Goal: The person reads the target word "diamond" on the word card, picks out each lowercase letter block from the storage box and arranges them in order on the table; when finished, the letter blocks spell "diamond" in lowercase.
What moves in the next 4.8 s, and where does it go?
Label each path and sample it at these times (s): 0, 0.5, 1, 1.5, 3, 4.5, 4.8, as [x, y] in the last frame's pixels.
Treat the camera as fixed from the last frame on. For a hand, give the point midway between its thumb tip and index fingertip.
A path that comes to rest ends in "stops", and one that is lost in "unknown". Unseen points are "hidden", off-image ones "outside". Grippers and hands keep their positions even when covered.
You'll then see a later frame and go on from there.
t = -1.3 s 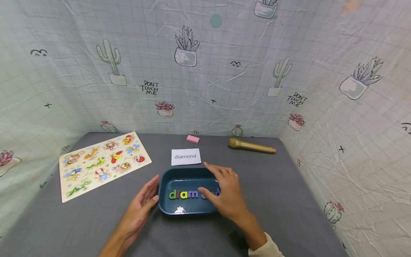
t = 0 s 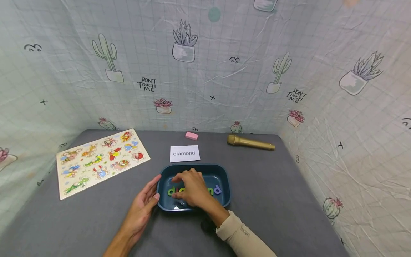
green letter d block: [171, 191] [171, 191] [172, 192] [179, 186] [237, 168] [238, 179] [238, 179]
right hand: [170, 190] [169, 193] [168, 196] [175, 188] [236, 170] [232, 170] [220, 169]

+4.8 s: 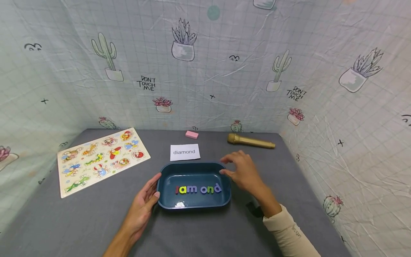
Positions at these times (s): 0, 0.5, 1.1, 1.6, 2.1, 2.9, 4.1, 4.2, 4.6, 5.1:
red letter i block: [177, 190] [177, 190] [177, 190] [177, 190] [178, 190] [177, 190] [177, 186] [177, 184] [183, 181] [194, 176]
right hand: [219, 168] [190, 179] [174, 188] [173, 192] [175, 192] [173, 194] [173, 187] [173, 186] [178, 182] [191, 177]

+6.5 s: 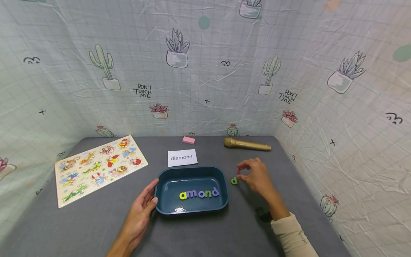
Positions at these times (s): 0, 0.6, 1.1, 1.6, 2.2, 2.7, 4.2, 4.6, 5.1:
yellow letter a block: [183, 196] [183, 196] [183, 196] [183, 196] [183, 196] [183, 196] [183, 195] [181, 191] [182, 183]
right hand: [236, 173] [238, 180] [238, 181] [229, 171] [204, 177] [186, 186] [178, 199] [177, 193] [178, 185]

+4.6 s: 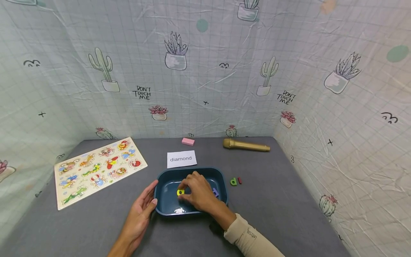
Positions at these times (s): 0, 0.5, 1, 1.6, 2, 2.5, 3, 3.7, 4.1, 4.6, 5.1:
yellow letter a block: [180, 192] [181, 184] [193, 178] [214, 173] [225, 173] [240, 174] [246, 177] [245, 180] stops
right hand: [176, 195] [177, 186] [190, 180] [210, 175] [221, 175] [237, 176] [244, 178] [243, 182] [242, 177] [228, 171] [208, 180]

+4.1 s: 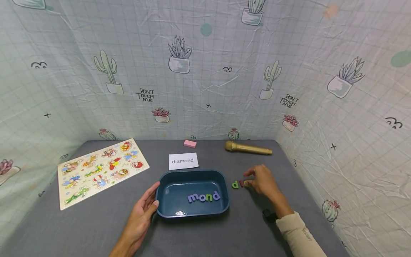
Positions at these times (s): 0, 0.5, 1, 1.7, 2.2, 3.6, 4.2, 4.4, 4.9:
purple letter m block: [193, 198] [193, 198] [193, 198] [193, 198] [193, 198] [191, 188] [199, 178] [207, 175] [225, 173]
right hand: [244, 180] [230, 173] [210, 183] [190, 192] [186, 194] [186, 189] [196, 179] [203, 176] [222, 174]

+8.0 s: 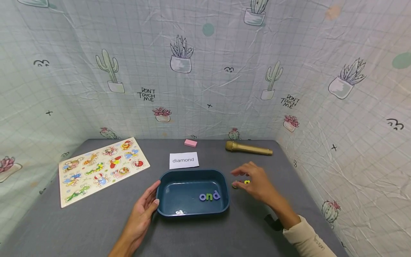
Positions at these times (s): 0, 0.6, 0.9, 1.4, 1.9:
right hand: [231, 180] [211, 194] [203, 196] [198, 198] [199, 199]

